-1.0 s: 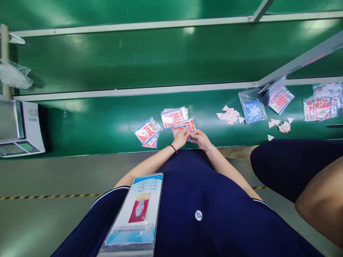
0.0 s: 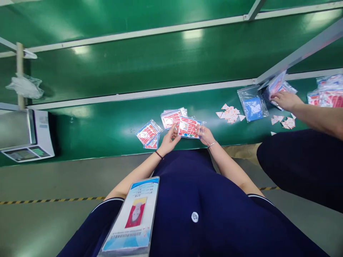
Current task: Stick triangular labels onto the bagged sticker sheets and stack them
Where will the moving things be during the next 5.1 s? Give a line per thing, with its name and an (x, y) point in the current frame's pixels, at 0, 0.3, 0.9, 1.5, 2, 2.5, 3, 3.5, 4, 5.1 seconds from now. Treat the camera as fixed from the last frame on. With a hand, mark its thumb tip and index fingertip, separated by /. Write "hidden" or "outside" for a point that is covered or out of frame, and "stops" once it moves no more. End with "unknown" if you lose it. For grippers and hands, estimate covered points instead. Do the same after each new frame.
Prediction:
bagged red and blue sticker sheet: (190, 128) (191, 128) (195, 133) (191, 126) (187, 125) (186, 125) (175, 129) (156, 134) (147, 132) (146, 133)
bagged red and blue sticker sheet: (187, 126) (187, 126) (187, 126) (187, 126) (187, 126) (187, 126) (187, 126) (187, 126) (186, 128) (179, 134)
left hand: (180, 135)/(177, 124) (189, 141)/(182, 118) (189, 149)/(180, 114) (184, 135)/(180, 118) (181, 129)/(176, 124) (183, 131)/(180, 127) (172, 134)/(171, 130) (156, 136)/(154, 133) (152, 134)/(146, 130) (188, 134)/(190, 137)
right hand: (194, 132)/(194, 129) (195, 134)/(193, 128) (194, 136)/(193, 128) (193, 133)/(192, 126) (187, 136)/(185, 126) (184, 133)/(183, 122) (190, 131)/(195, 130) (212, 116)/(214, 116) (196, 127)/(199, 128) (188, 135)/(185, 136)

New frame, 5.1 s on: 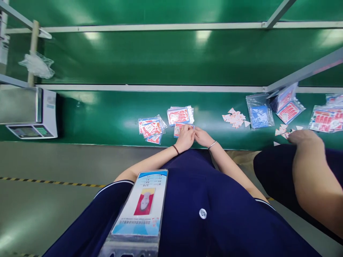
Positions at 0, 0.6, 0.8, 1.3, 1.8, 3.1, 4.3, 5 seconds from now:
bagged red and blue sticker sheet: (185, 131) (200, 124) (201, 124) (193, 127) (179, 123) (157, 124) stops
bagged red and blue sticker sheet: (180, 116) (180, 116) (180, 116) (180, 116) (180, 116) (180, 116) (193, 123) (191, 125)
left hand: (193, 133)/(194, 136) (194, 140)/(189, 118) (190, 133)/(188, 115) (188, 131)/(184, 126) (175, 129)/(171, 124) (158, 129)/(154, 126) (197, 124)/(194, 127) (192, 129)/(192, 131)
right hand: (192, 134)/(189, 134) (201, 131)/(198, 127) (201, 133)/(198, 126) (194, 135)/(193, 128) (203, 124)/(205, 122) (225, 116)/(228, 117) (192, 128)/(195, 130) (191, 129)/(189, 129)

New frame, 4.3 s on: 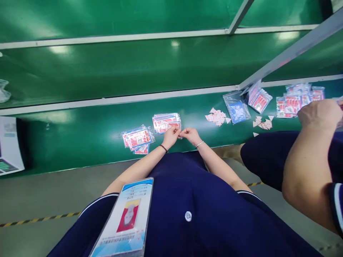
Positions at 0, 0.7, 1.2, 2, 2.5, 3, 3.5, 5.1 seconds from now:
bagged red and blue sticker sheet: (176, 130) (175, 133) (180, 128) (178, 134) (175, 132) (173, 132) (159, 132) (125, 133)
left hand: (183, 129)/(180, 132) (179, 135)/(179, 136) (172, 134)/(171, 125) (168, 137)/(169, 133) (170, 137)/(170, 131) (169, 139)/(167, 133) (159, 138)/(158, 131) (131, 140)/(116, 139)
right hand: (178, 134)/(182, 134) (178, 134)/(177, 134) (184, 134)/(183, 129) (176, 137)/(171, 130) (175, 135)/(174, 131) (192, 122)/(192, 124) unknown

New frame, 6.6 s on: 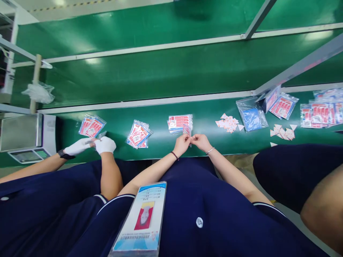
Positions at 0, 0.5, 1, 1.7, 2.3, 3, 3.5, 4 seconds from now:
bagged red and blue sticker sheet: (188, 133) (190, 139) (195, 134) (189, 132) (183, 135) (157, 135) (138, 136) (138, 136)
bagged red and blue sticker sheet: (179, 123) (179, 123) (179, 123) (179, 123) (179, 123) (179, 123) (180, 122) (177, 132)
left hand: (191, 138)/(190, 141) (186, 135)/(186, 139) (180, 135)/(180, 128) (186, 138)/(181, 135) (180, 141)/(178, 138) unknown
right hand: (188, 141)/(192, 142) (191, 139)/(189, 138) (196, 138)/(197, 135) (188, 139)/(190, 136) (185, 137)/(188, 138) (203, 121)/(205, 120) (194, 123)/(194, 125) (179, 137)/(183, 138)

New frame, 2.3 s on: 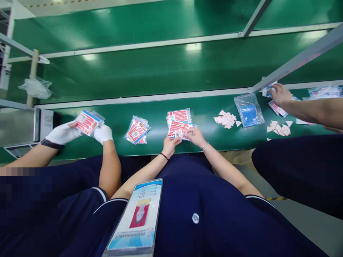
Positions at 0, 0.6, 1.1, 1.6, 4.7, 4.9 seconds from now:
bagged red and blue sticker sheet: (182, 131) (156, 131) (137, 131) stops
bagged red and blue sticker sheet: (179, 116) (179, 116) (179, 116) (176, 125) (205, 116) (201, 115)
right hand: (184, 133)/(187, 133) (202, 118)/(203, 117) (193, 119)/(193, 121) (177, 132)/(182, 133) (203, 122)/(205, 119) (200, 121)/(201, 119)

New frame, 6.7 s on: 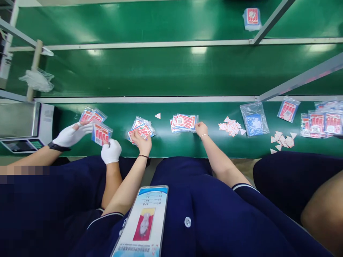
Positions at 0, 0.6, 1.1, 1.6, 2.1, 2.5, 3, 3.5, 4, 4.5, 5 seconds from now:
bagged red and blue sticker sheet: (186, 122) (187, 132) (188, 136) (194, 131) (195, 131) (195, 135) (160, 130) (140, 132) stops
bagged red and blue sticker sheet: hidden (185, 124) (185, 124) (185, 124) (185, 124) (185, 124) (185, 124) (186, 125) (184, 133) (181, 135) (185, 139)
white triangular label: hidden hidden hidden hidden hidden hidden (211, 124) (199, 127) hidden hidden hidden
left hand: (151, 137)/(141, 131) (190, 134)/(187, 137) (186, 136)/(186, 139) (182, 134)/(181, 126) (184, 132)/(183, 129) (186, 134)/(186, 137) (154, 132)/(152, 131) (138, 136)/(131, 132) (187, 133)/(186, 133) (181, 133)/(181, 136) (184, 133)/(182, 137)
right hand: (196, 125)/(195, 126) (185, 138)/(189, 139) (190, 139)/(186, 138) (197, 136)/(198, 131) (194, 137)/(194, 130) (190, 136)/(189, 133) (213, 127)/(212, 128) (198, 127)/(201, 127) (183, 134)/(187, 135) (180, 133)/(187, 135) (183, 134)/(189, 136)

